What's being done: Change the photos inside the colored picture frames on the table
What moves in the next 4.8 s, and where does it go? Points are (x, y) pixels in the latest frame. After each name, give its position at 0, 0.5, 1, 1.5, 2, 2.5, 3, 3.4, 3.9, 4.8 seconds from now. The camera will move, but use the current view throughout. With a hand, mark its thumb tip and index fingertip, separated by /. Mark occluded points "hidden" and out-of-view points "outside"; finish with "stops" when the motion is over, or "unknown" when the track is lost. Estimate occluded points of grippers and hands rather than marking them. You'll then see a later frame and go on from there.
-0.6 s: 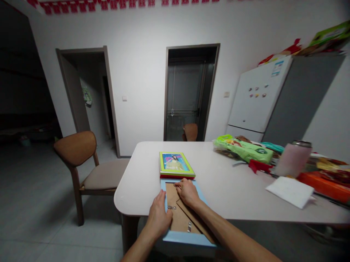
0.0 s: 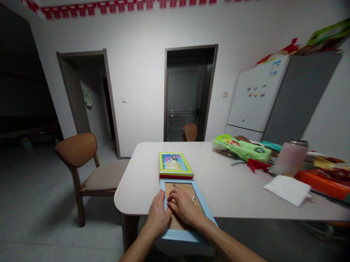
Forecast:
light blue picture frame: (185, 207) (185, 208) (186, 208) (189, 211) (187, 209) (188, 211) (192, 212) (194, 206) (194, 203) (191, 208)
brown backing board with stand: (184, 206) (185, 208) (185, 206) (151, 200) (147, 201) (146, 202) (141, 201) stops
pink couple photo with beige paper insert: hidden hidden hidden (186, 206) (188, 207) (188, 211) (192, 212) (193, 205) (169, 196) (168, 204)
left hand: (168, 207)/(164, 192) (167, 210)/(165, 192) (170, 206)/(166, 192) (140, 192)/(140, 194) (132, 195)/(131, 191) (138, 198)/(137, 189) (187, 254)/(181, 214) (202, 240)/(189, 207) (161, 199)/(159, 184) (165, 235)/(169, 207)
right hand: (170, 202)/(168, 202) (189, 229)/(185, 228) (190, 209)/(184, 203) (185, 199)/(183, 191) (202, 203)/(195, 199) (201, 203)/(197, 193) (209, 208)/(210, 198) (206, 206)/(196, 206) (210, 198)/(202, 193) (204, 202)/(199, 194)

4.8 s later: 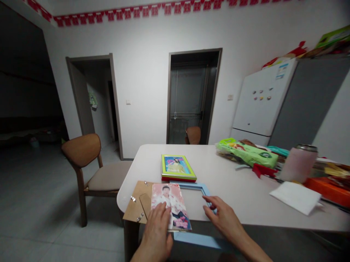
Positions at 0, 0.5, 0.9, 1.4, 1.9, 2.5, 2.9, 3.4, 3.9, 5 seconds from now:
brown backing board with stand: (142, 202) (142, 202) (142, 202) (142, 202) (142, 202) (142, 202) (142, 202) (142, 202) (142, 202) (196, 210)
pink couple photo with beige paper insert: (170, 206) (175, 188) (202, 211) (196, 207) (192, 208) (192, 209) (193, 211) (192, 211) (195, 210) hidden
left hand: (167, 237)/(171, 209) (166, 196)/(168, 187) (179, 217)/(172, 200) (189, 252)/(184, 217) (193, 251)/(192, 222) (170, 251)/(171, 213) outside/(188, 223) (190, 255)/(190, 229) (187, 255)/(189, 228) (195, 239)/(185, 212)
right hand: (206, 206)/(201, 197) (190, 198)/(182, 198) (209, 200)/(199, 193) (207, 195)/(202, 190) (203, 200)/(202, 201) (203, 202)/(201, 201) (208, 211)/(205, 211) (210, 214)/(206, 208) (201, 199)/(200, 193) (223, 235)/(209, 217)

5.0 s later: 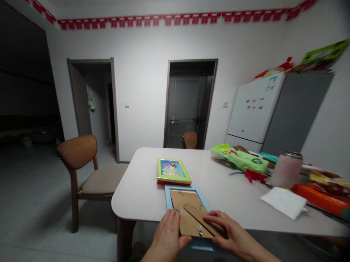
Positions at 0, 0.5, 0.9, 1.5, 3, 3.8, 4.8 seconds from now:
left hand: (188, 242)/(180, 215) (196, 252)/(188, 223) (192, 252)/(190, 233) (194, 249)/(189, 221) (190, 255)/(187, 227) (192, 257)/(189, 228) (186, 247)/(185, 224)
right hand: (215, 238)/(202, 219) (204, 227)/(197, 214) (213, 227)/(207, 219) (201, 207)/(200, 210) (183, 191)/(183, 194) (182, 191)/(183, 192) (200, 243)/(189, 237)

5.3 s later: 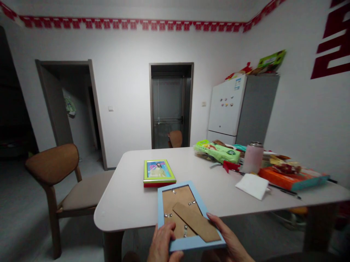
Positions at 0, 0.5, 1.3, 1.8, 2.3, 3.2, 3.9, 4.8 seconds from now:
light blue picture frame: (185, 213) (178, 204) (212, 193) (207, 187) stops
pink couple photo with beige paper insert: hidden (179, 202) (212, 192) (206, 187) stops
lime green picture frame: (159, 171) (159, 171) (159, 171) (159, 171) (156, 174) (169, 213) (168, 214) (166, 213)
left hand: (178, 253)/(179, 235) (172, 210)/(164, 198) (209, 213)/(205, 197) (184, 201)/(179, 189) (155, 184)/(155, 184) (188, 239)/(191, 222) (183, 246)/(179, 220) (152, 224)/(148, 206)
right hand: (205, 214)/(193, 212) (180, 218)/(175, 204) (237, 197)/(231, 191) (211, 187)/(205, 181) (160, 189)/(159, 185) (183, 204)/(185, 189) (183, 208)/(177, 199) (159, 191)/(160, 195)

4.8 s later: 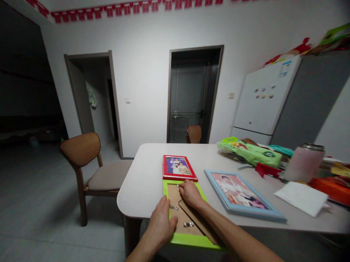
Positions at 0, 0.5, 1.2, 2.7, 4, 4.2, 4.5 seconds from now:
lime green picture frame: (189, 210) (188, 209) (190, 210) (191, 211) (196, 211) stops
brown backing board with stand: (188, 210) (187, 209) (188, 210) (149, 201) (144, 201) stops
yellow-dress photo with beige paper insert: hidden hidden hidden (190, 209) (163, 204) (164, 205) (166, 206)
left hand: (174, 218)/(169, 200) (173, 218)/(168, 198) (173, 217)/(169, 197) (137, 198)/(136, 193) (150, 211)/(148, 197) (150, 217)/(149, 202) (150, 217)/(149, 204)
right hand: (180, 186)/(180, 190) (179, 187)/(176, 188) (179, 208)/(177, 203) (207, 207)/(206, 195) (212, 204)/(210, 194) (212, 205)/(210, 198) (208, 203)/(205, 195)

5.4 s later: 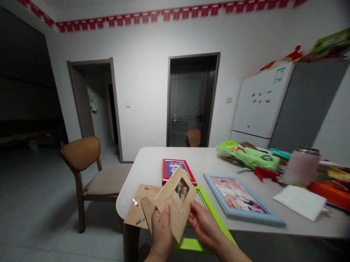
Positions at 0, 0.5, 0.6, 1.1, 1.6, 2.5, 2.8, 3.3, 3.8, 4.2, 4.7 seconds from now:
brown backing board with stand: (144, 205) (144, 205) (144, 205) (144, 205) (144, 205) (190, 213) (193, 212) (195, 213) (196, 213) (198, 216) (196, 212)
yellow-dress photo with beige paper insert: (176, 202) (192, 209) (194, 210) (193, 213) (191, 213) hidden hidden hidden hidden hidden hidden
left hand: (168, 203)/(169, 195) (185, 239)/(181, 216) (186, 242)/(181, 218) (195, 260)/(187, 225) (168, 258)/(169, 219) (186, 245)/(183, 217) (190, 240)/(189, 231) (198, 257)/(190, 223) (198, 255)/(188, 221) stops

